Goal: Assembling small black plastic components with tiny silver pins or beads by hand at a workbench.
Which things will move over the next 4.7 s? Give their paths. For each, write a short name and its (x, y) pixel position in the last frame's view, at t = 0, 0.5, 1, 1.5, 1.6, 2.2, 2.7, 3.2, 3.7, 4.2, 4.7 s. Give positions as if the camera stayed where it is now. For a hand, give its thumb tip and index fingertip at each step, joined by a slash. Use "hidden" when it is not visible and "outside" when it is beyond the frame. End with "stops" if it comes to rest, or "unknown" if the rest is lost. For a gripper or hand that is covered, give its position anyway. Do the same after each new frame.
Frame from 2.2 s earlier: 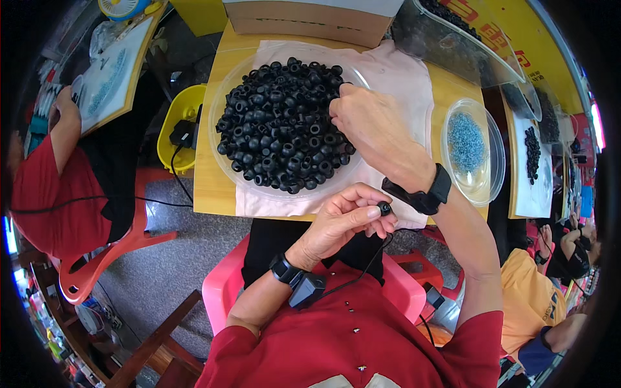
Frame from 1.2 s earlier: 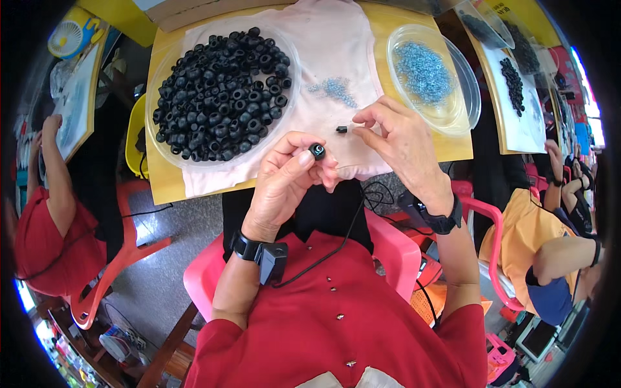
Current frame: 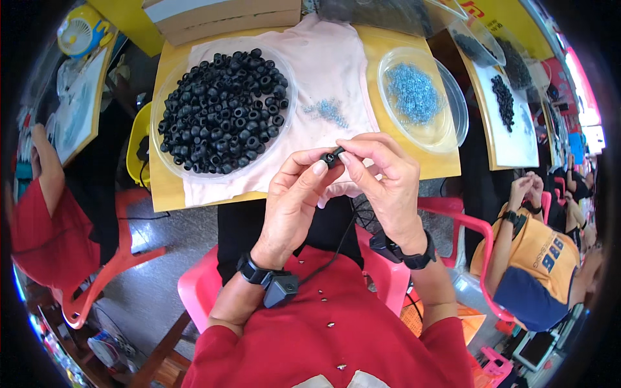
left hand: (317, 165)/(324, 149) (323, 168)/(327, 152) (321, 167)/(325, 153) (315, 171)/(322, 157) (313, 171)/(319, 158) (310, 173)/(318, 159) (312, 167)/(321, 152) (316, 166)/(325, 153) (319, 164)/(327, 157) (318, 164)/(328, 161) (311, 161)/(322, 157)
right hand: (348, 160)/(346, 146) (353, 159)/(351, 144) (355, 157)/(353, 143) (341, 158)/(339, 147) (339, 157)/(339, 147) (338, 161)/(341, 154) (342, 159)/(347, 154) (345, 159)/(354, 155) (341, 166)/(352, 162) (337, 172)/(347, 163) (331, 170)/(340, 158)

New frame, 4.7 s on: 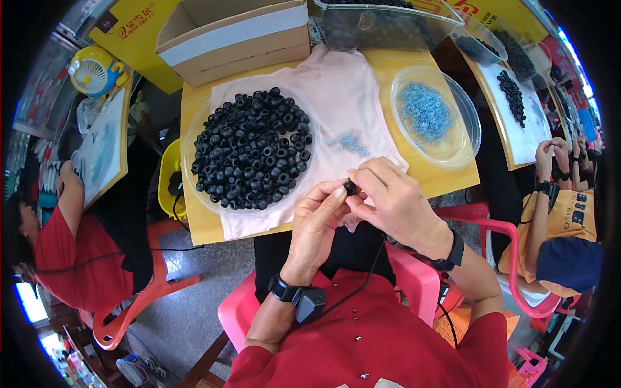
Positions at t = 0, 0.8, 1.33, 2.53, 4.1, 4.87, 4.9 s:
black round plastic shell: (350, 187) (329, 195) (355, 232) (363, 282) (329, 183) (356, 184) (358, 185)
small black plastic plunger: hidden (333, 188) (358, 227) hidden (334, 177) (360, 174) (361, 176)
left hand: (337, 191)/(347, 185) (314, 203)/(324, 185) (345, 240)/(354, 218) (355, 280)/(358, 271) (327, 193)/(328, 172) (353, 194)/(354, 177) (355, 194)/(356, 178)
right hand: (357, 197)/(363, 186) (348, 195)/(344, 187) (368, 233)/(366, 227) (370, 286)/(366, 280) (348, 182)/(349, 172) (371, 184)/(379, 177) (373, 185)/(381, 178)

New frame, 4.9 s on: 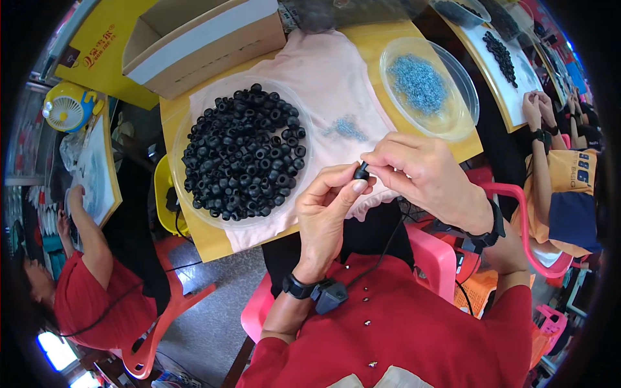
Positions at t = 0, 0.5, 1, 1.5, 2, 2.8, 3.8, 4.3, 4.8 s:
black round plastic shell: (361, 175) (363, 174) (363, 175) (394, 91) hidden hidden hidden hidden hidden
left hand: (359, 185)/(358, 168) (360, 180)/(360, 168) (356, 180)/(359, 171) (353, 185)/(371, 176) (353, 202)/(363, 191) (325, 218)/(338, 206) (353, 196)/(351, 176) (357, 194)/(358, 176) (356, 192)/(360, 177)
right hand: (377, 174)/(385, 165) (376, 183)/(379, 170) (370, 186)/(376, 174) (396, 104)/(403, 83) outside (288, 136)/(286, 131) (381, 168)/(379, 160) (371, 145)/(372, 137) (375, 152)/(376, 141)

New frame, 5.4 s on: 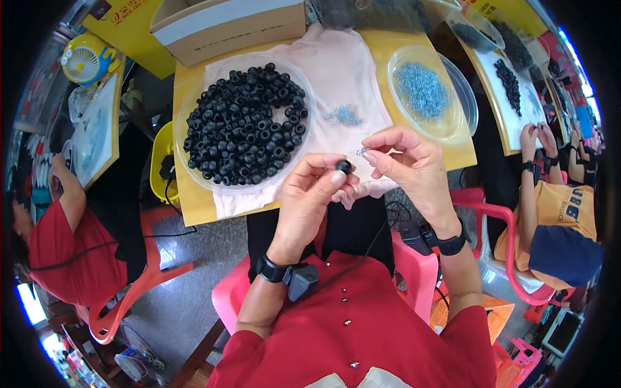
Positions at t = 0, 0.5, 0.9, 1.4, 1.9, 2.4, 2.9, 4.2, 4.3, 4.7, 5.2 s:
black round plastic shell: (343, 167) (346, 180) (345, 179) (344, 176) (322, 171) (327, 172) (349, 168) (346, 153) (348, 154) (352, 150) (352, 150)
tiny tangled silver springs: (361, 151) (357, 175) (353, 176) (348, 170) (320, 115) hidden hidden (366, 141) (366, 141) (366, 144) (367, 149)
left hand: (334, 172)/(337, 156) (338, 188)/(337, 170) (339, 188)/(339, 172) (336, 184)/(339, 171) (316, 177)/(326, 167) (329, 184)/(332, 169) (348, 179)/(348, 165) (341, 163)/(343, 149) (342, 164)/(344, 149) (361, 156)/(362, 139) (360, 157)/(357, 149)
right hand: (371, 156)/(368, 146) (369, 178)/(366, 169) (363, 180)/(361, 169) (363, 182)/(360, 164) (337, 122)/(333, 114) (330, 137)/(327, 130) (369, 170)/(361, 161) (377, 140)/(367, 137) (377, 139)/(366, 136) (377, 139)/(371, 138) (373, 142)/(368, 140)

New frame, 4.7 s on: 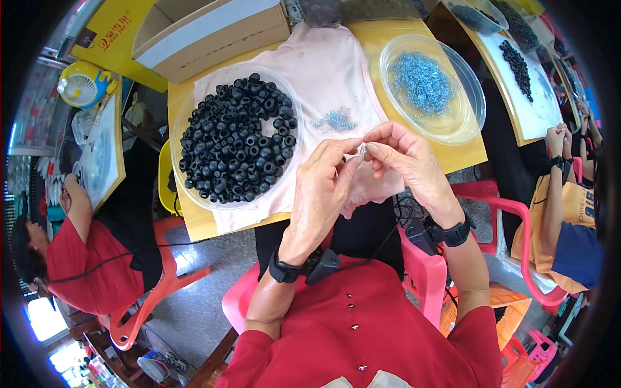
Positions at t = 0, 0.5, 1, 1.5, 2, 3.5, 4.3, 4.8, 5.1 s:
black round plastic shell: (343, 158) (343, 158) (343, 158) (343, 158) (343, 158) (331, 192) (315, 245) (317, 235) (316, 222)
left hand: (357, 162)/(357, 144) (356, 163)/(353, 154) (353, 158)/(349, 150) (352, 152)/(349, 150) (340, 160)/(337, 161) (321, 201)/(325, 184) (301, 253)/(307, 238) (303, 242)/(310, 226) (300, 229)/(302, 212)
right hand: (373, 143)/(367, 141) (370, 146)/(364, 143) (369, 147)/(365, 142) (366, 156)/(365, 154) (363, 163)/(365, 151) (347, 202)/(344, 191) (270, 171)/(268, 163) (269, 163)/(268, 152) (264, 159)/(265, 150)

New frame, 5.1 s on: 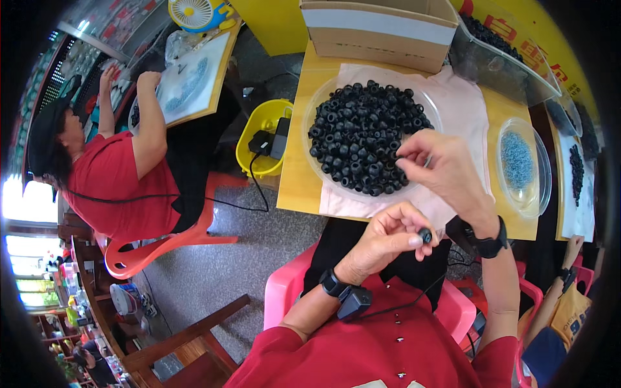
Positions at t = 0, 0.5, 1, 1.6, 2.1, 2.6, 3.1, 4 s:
black round plastic shell: (425, 236) (407, 188) (411, 192) (416, 189) (418, 188) (414, 188) (425, 191) (456, 210)
small black plastic plunger: (398, 158) (418, 185) (422, 186) (426, 184) (424, 181) (423, 180) (434, 185) hidden
left hand: (416, 235)/(419, 223) (396, 194)/(403, 176) (404, 199)/(407, 184) (409, 197)/(411, 182) (414, 196)/(413, 181) (407, 195)/(411, 181) (418, 198)/(421, 185) (445, 211)/(452, 205)
right hand: (404, 164)/(406, 158) (430, 188)/(425, 179) (432, 191)/(429, 180) (436, 189)/(432, 176) (434, 186)/(429, 173) (433, 187)/(430, 176) (443, 193)/(443, 181) (457, 219)/(467, 210)

